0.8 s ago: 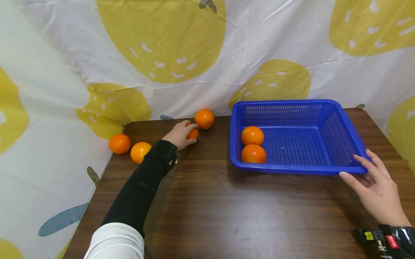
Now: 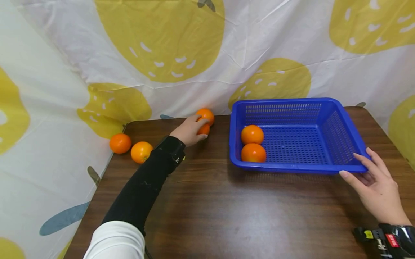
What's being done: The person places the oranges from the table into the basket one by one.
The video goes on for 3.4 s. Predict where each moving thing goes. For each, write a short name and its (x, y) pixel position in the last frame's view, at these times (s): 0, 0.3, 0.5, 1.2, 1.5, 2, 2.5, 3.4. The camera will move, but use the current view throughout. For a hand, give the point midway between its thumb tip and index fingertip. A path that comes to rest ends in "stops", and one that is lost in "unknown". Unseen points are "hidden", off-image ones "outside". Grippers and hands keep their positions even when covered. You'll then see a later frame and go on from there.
orange: (201, 127) (206, 124) (209, 122) (222, 114) (235, 114) (251, 118) (272, 130) (281, 147)
left hand: (206, 129) (209, 126) (213, 124) (225, 116) (236, 116) (252, 121) (271, 134) (282, 150)

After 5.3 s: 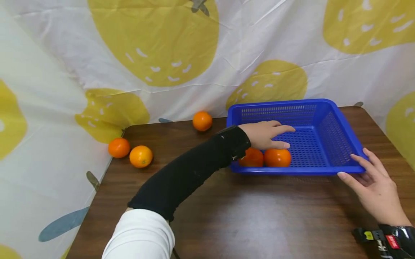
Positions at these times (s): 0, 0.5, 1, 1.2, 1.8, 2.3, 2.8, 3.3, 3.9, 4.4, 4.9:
left hand: (283, 139) (248, 119) (228, 115) (223, 115) (220, 115) (215, 114) (211, 114) (210, 116) (210, 117) stops

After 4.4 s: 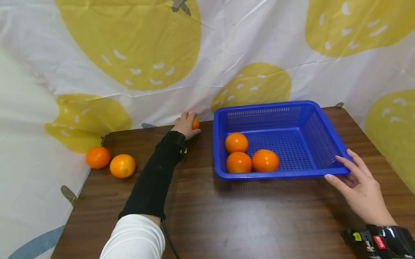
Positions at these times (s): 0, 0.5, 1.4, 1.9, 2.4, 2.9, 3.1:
orange: (191, 123) (191, 123) (195, 122) (200, 111) (220, 112) (243, 112) (251, 112)
left hand: (196, 122) (195, 123) (200, 122) (204, 111) (223, 112) (244, 113) (251, 115)

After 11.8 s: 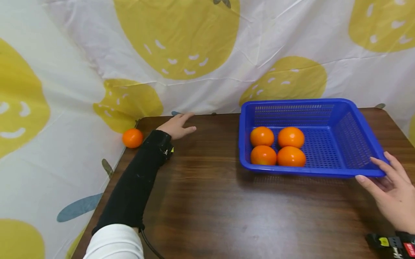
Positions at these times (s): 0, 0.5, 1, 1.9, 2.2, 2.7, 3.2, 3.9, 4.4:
yellowish orange: (154, 147) (154, 147) (154, 147) (154, 149) (154, 149) (162, 145) (180, 137) (210, 119) (239, 111)
left hand: (192, 121) (180, 124) (173, 129) (165, 141) (163, 145) (171, 141) (188, 133) (215, 119) (241, 111)

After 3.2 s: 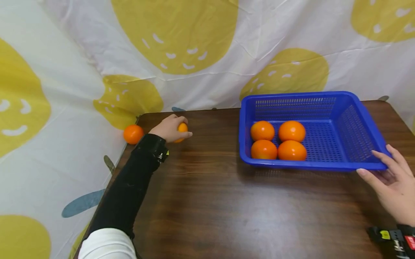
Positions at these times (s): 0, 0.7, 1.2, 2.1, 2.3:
yellowish orange: (180, 132) (208, 114) (236, 105) (264, 107) (269, 108)
left hand: (188, 129) (215, 114) (241, 106) (269, 114) (273, 115)

